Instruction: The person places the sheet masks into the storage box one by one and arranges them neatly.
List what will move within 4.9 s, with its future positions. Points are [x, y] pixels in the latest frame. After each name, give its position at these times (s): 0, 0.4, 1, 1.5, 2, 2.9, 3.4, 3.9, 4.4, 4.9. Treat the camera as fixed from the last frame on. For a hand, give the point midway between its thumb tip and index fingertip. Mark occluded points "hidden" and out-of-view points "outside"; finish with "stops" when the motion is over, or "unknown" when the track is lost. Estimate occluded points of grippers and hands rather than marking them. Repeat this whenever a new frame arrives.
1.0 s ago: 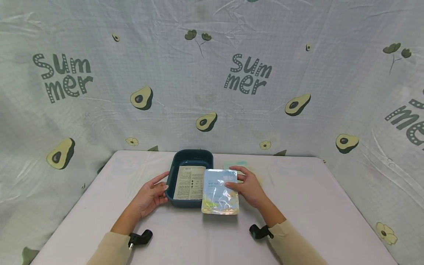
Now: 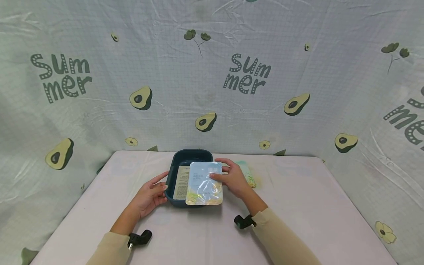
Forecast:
light blue sheet mask packet: [205, 183] [199, 179] [194, 174] [190, 179] [191, 180] stops
right hand: [209, 168] [204, 163] [198, 159] [194, 163] [196, 166] [199, 167] [201, 167] [207, 167] [218, 166] [227, 165]

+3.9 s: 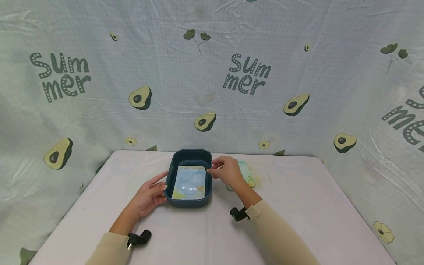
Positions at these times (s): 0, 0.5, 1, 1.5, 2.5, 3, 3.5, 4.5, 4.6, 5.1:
right hand: [207, 166] [217, 166] [226, 165] [235, 162] [240, 160] [237, 160] [236, 163] stops

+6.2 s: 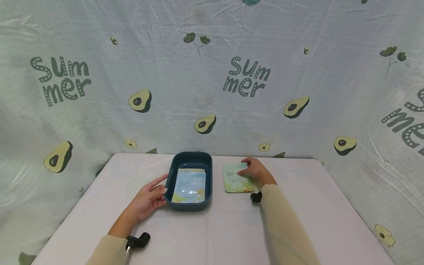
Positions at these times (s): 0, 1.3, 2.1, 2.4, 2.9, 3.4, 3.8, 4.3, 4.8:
light green sheet mask packet: [238, 177] [239, 180] [238, 187] [238, 190] [237, 194] [236, 196] [236, 195] [230, 194] [223, 192]
right hand: [237, 168] [239, 169] [240, 175] [240, 177] [240, 180] [238, 181] [238, 179] [232, 177] [226, 175]

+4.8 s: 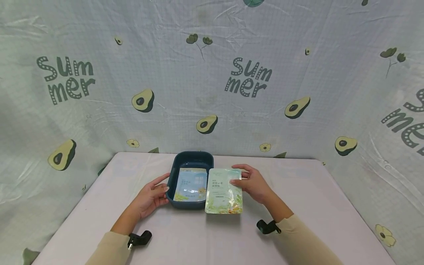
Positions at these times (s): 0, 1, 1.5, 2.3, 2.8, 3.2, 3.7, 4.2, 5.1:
light green sheet mask packet: [225, 191] [212, 187] [205, 182] [198, 177] [194, 177] [192, 180] [192, 182] stops
right hand: [228, 174] [217, 171] [211, 166] [203, 162] [199, 161] [197, 164] [198, 168] stops

